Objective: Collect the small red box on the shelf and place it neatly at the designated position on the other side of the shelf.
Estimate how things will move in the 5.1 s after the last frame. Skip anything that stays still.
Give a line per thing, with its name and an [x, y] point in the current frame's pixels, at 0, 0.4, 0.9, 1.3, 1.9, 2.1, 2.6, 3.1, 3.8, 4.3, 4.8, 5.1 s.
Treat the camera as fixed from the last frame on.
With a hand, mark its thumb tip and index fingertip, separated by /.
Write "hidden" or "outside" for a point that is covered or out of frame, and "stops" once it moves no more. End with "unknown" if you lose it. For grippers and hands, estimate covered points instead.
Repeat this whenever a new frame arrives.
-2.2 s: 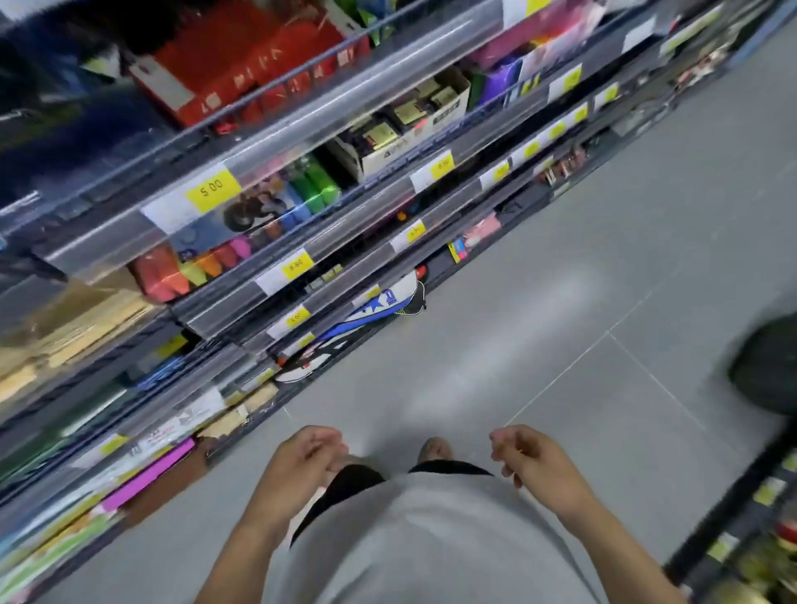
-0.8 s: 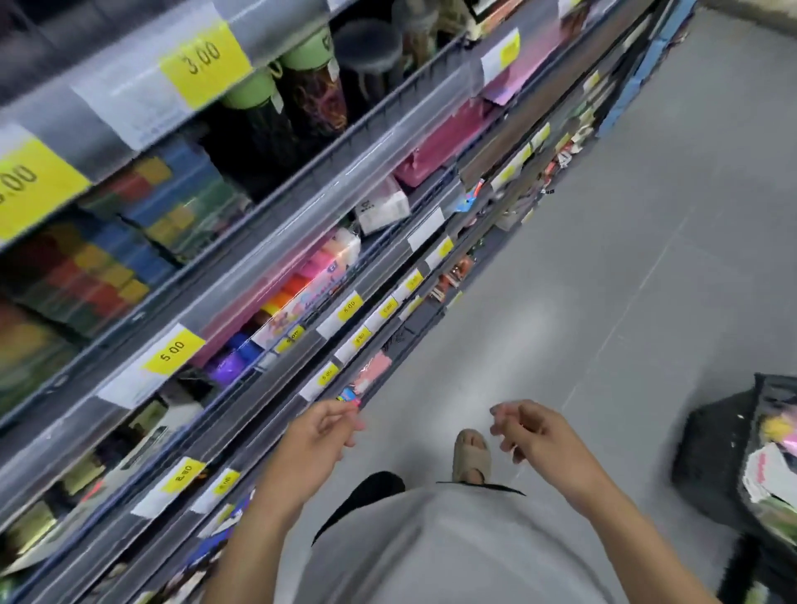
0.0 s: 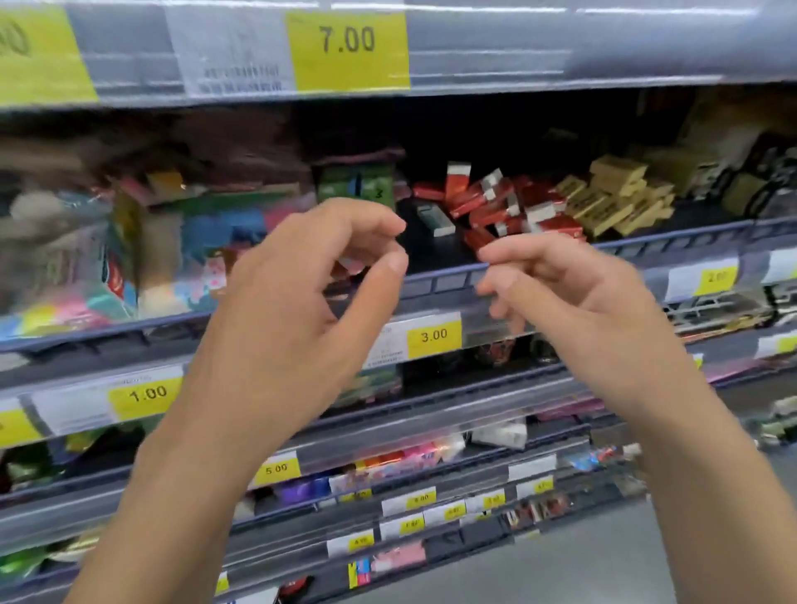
small red eraser box with white end: [473, 197] [467, 193] [452, 207] [451, 209] [440, 192] [435, 188] [437, 168] [423, 187] [424, 149] [412, 154] [410, 167] [406, 168]
small red eraser box with white end: hidden hidden hidden hidden [533, 189] [537, 179] [452, 194] [431, 210] [425, 180] [406, 183] [402, 192] [397, 192]
small red eraser box with white end: hidden hidden hidden hidden hidden hidden hidden [542, 180] [478, 170] [423, 182] [424, 195] [415, 198]
left hand: [391, 256]/[402, 230] [418, 280]/[414, 280] [442, 213]/[408, 231] [468, 207]/[467, 228] [445, 201]/[472, 187] [447, 193]/[465, 178] [483, 197]/[453, 174] [462, 227]/[452, 185] [492, 170]/[456, 153] [459, 184]/[466, 156] [461, 199]/[448, 163] [441, 205]/[438, 182]
right hand: [498, 276]/[482, 260] [464, 238]/[466, 225] [455, 232]/[437, 196] [475, 220]/[458, 176] [523, 214]/[518, 186] [540, 166]/[539, 169] [462, 160]/[472, 207] [542, 191]/[536, 183] [486, 197]/[480, 164] [439, 224]/[432, 166] [547, 206]/[525, 169] [546, 207]/[527, 182]

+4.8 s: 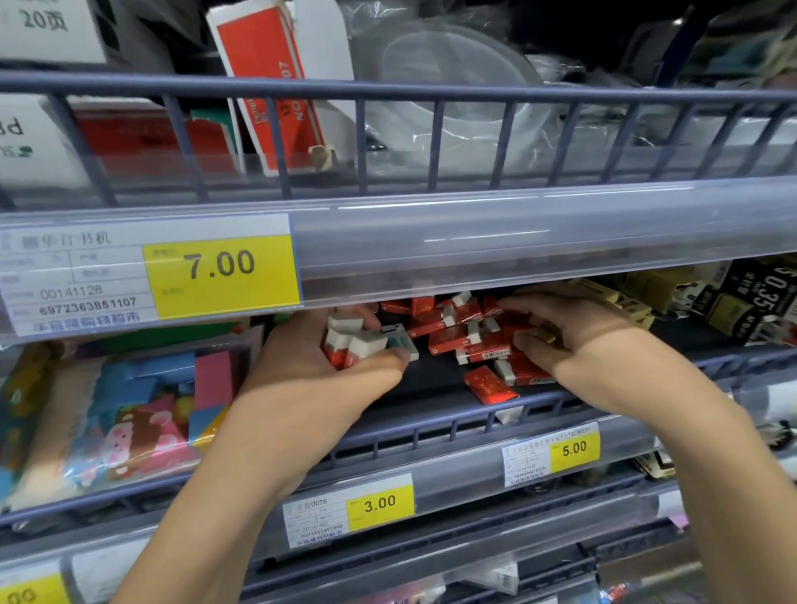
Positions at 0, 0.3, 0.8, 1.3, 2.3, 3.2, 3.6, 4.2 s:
small red eraser box with white end: [342, 326] [341, 324] [347, 320] [339, 323] hidden [307, 327] stops
small red eraser box with white end: [337, 347] [334, 344] [337, 344] [331, 345] [315, 337] [303, 352] stops
small red eraser box with white end: [362, 350] [354, 350] [357, 350] [349, 353] [332, 342] [320, 356] stops
small red eraser box with white end: [511, 324] [514, 326] [412, 328] [372, 342] [358, 360] [339, 343] stops
small red eraser box with white end: [526, 370] [526, 370] hidden hidden [397, 327] [356, 333] stops
left hand: [403, 355]/[390, 314] [383, 358]/[382, 331] [405, 352]/[411, 314] [403, 353]/[396, 321] [393, 333]/[396, 312] [379, 340]/[360, 322] [363, 342]/[352, 329] [368, 351]/[358, 315]
right hand: [514, 336]/[489, 295] [514, 333]/[495, 302] [418, 348]/[411, 320] [424, 346]/[411, 316] [413, 342]/[402, 322] [425, 340]/[405, 315] [385, 348]/[374, 337] [383, 361]/[378, 344]

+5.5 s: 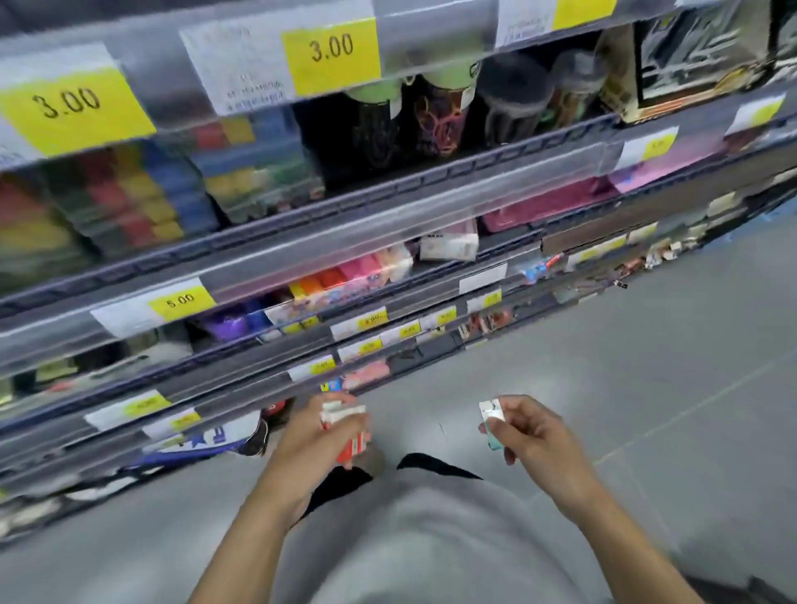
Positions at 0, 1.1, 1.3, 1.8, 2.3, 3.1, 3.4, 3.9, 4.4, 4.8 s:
small red eraser box with white end: [334, 421] outside outside outside outside hidden hidden hidden hidden hidden
small red eraser box with white end: [344, 433] outside outside outside outside hidden hidden hidden hidden hidden
small red eraser box with white end: [354, 436] outside outside outside outside hidden hidden hidden hidden hidden
small red eraser box with white end: [361, 433] outside outside outside outside hidden hidden hidden hidden hidden
small teal and white eraser box: [493, 423] outside outside outside outside hidden hidden hidden hidden hidden
left hand: [369, 418]/[362, 405] outside outside outside outside unknown
right hand: [491, 421]/[487, 411] outside outside outside outside unknown

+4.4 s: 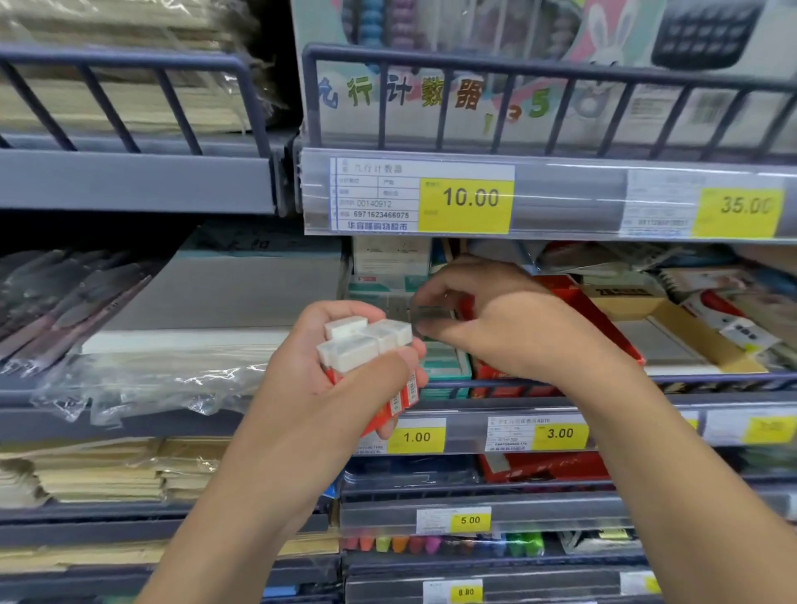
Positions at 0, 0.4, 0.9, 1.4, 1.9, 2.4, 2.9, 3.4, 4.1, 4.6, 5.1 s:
small red eraser box with white end: [346, 330] [434, 301] [450, 293] hidden hidden hidden hidden hidden hidden hidden hidden
small red eraser box with white end: [331, 359] [420, 324] [436, 315] [407, 300] [427, 302] [435, 307] [425, 303] [427, 297] [435, 300] [442, 294] [435, 295]
small red eraser box with white end: [355, 361] [440, 327] [455, 324] [420, 313] [441, 314] [451, 321] [441, 323] [446, 331] [452, 332] [461, 330] [496, 317]
small red eraser box with white end: [386, 370] [476, 341] [493, 336] [447, 324] [468, 322] [482, 309] [516, 297] [492, 334] [488, 337] hidden hidden
small red eraser box with white end: [405, 365] [487, 334] [553, 279] [538, 305] [521, 326] hidden hidden hidden hidden hidden hidden
left hand: [410, 357]/[390, 322] [503, 326]/[486, 312] [511, 308]/[476, 299] [459, 303]/[434, 318] [483, 319]/[458, 350] [513, 315]/[453, 374] [501, 307]/[474, 343] [494, 275]/[459, 303] [504, 280]/[467, 298] [500, 249]/[480, 300] [493, 268]/[461, 293]
right hand: [420, 322]/[414, 308] [495, 342]/[464, 299] [558, 294]/[545, 265] [539, 308]/[516, 287] [543, 326]/[506, 322] [501, 321]/[474, 274] [533, 308]/[520, 290] [496, 336]/[497, 318] [490, 344]/[485, 328] [468, 329]/[461, 313] [486, 322]/[502, 309]

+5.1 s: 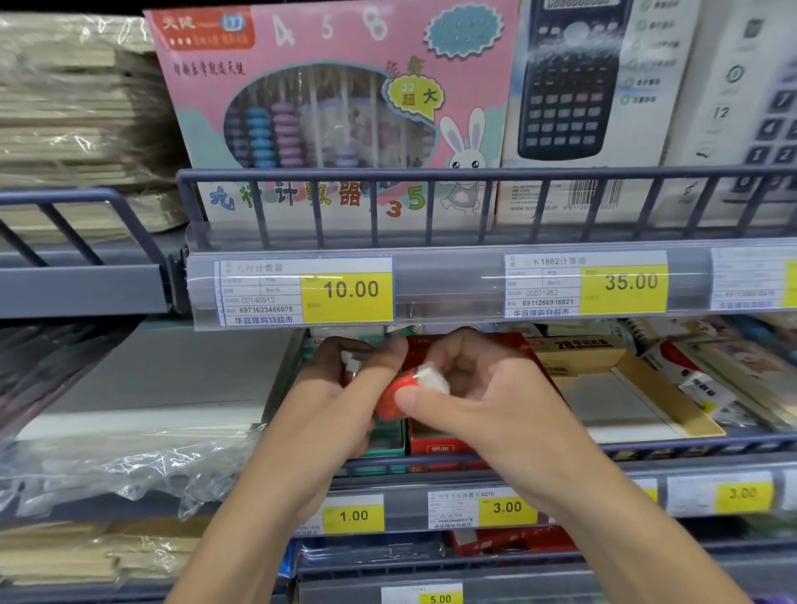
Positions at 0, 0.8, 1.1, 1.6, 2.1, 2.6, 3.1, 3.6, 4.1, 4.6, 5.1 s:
small red eraser box with white end: hidden [357, 369] [355, 368] [362, 371] [370, 372] [364, 368] [371, 364] [368, 364] [375, 364] [411, 371] [483, 360]
small red eraser box with white end: [352, 371] [371, 373] [370, 372] [376, 375] [382, 374] [395, 394] [447, 403] [439, 419] stops
small red eraser box with white end: [411, 392] [489, 397] [490, 399] [479, 400] hidden hidden hidden hidden hidden hidden [491, 413]
left hand: [406, 343]/[385, 365] [395, 378]/[388, 416] [394, 381]/[381, 400] [396, 374]/[379, 385] [411, 361]/[388, 401] [390, 351]/[385, 384] [387, 365]/[381, 376] [382, 362]/[379, 376] [396, 352]/[389, 371] [408, 357]/[401, 353] [455, 428]/[440, 406]
right hand: [398, 399]/[420, 383] [478, 400]/[467, 384] [472, 406]/[464, 383] [476, 405]/[464, 389] [425, 394]/[405, 351] [400, 396]/[402, 367] [455, 400]/[452, 385] [435, 426]/[430, 402] [434, 431]/[429, 408] [426, 397]/[430, 348] [493, 386]/[493, 381]

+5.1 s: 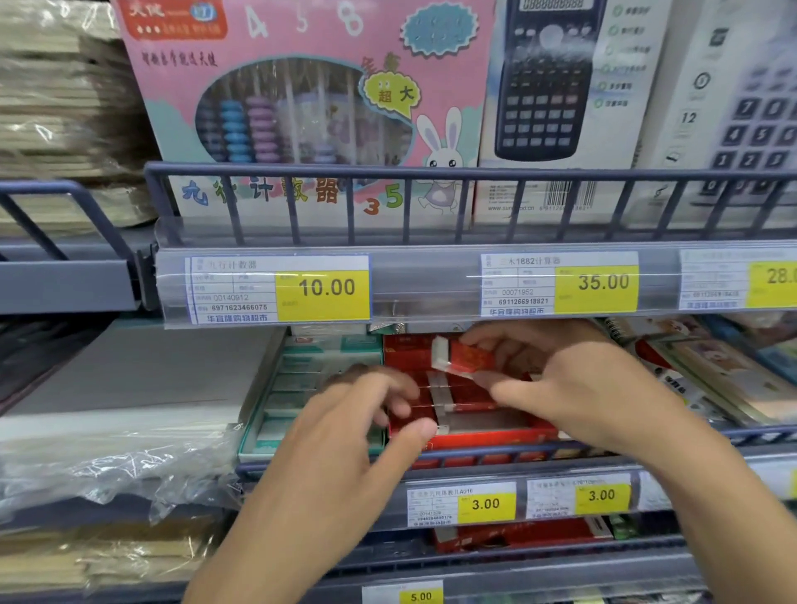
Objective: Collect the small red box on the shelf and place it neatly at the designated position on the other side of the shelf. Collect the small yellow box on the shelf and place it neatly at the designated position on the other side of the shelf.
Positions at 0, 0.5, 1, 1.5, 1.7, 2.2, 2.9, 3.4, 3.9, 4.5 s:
small red eraser box with white end: [461, 359] [486, 421] [465, 436] hidden hidden hidden hidden hidden hidden hidden
left hand: [433, 426]/[419, 405] [435, 450]/[433, 439] [411, 447]/[423, 422] outside outside outside outside outside outside outside
right hand: [472, 384]/[471, 380] [473, 420]/[465, 408] [449, 392]/[444, 378] outside outside outside outside outside outside outside

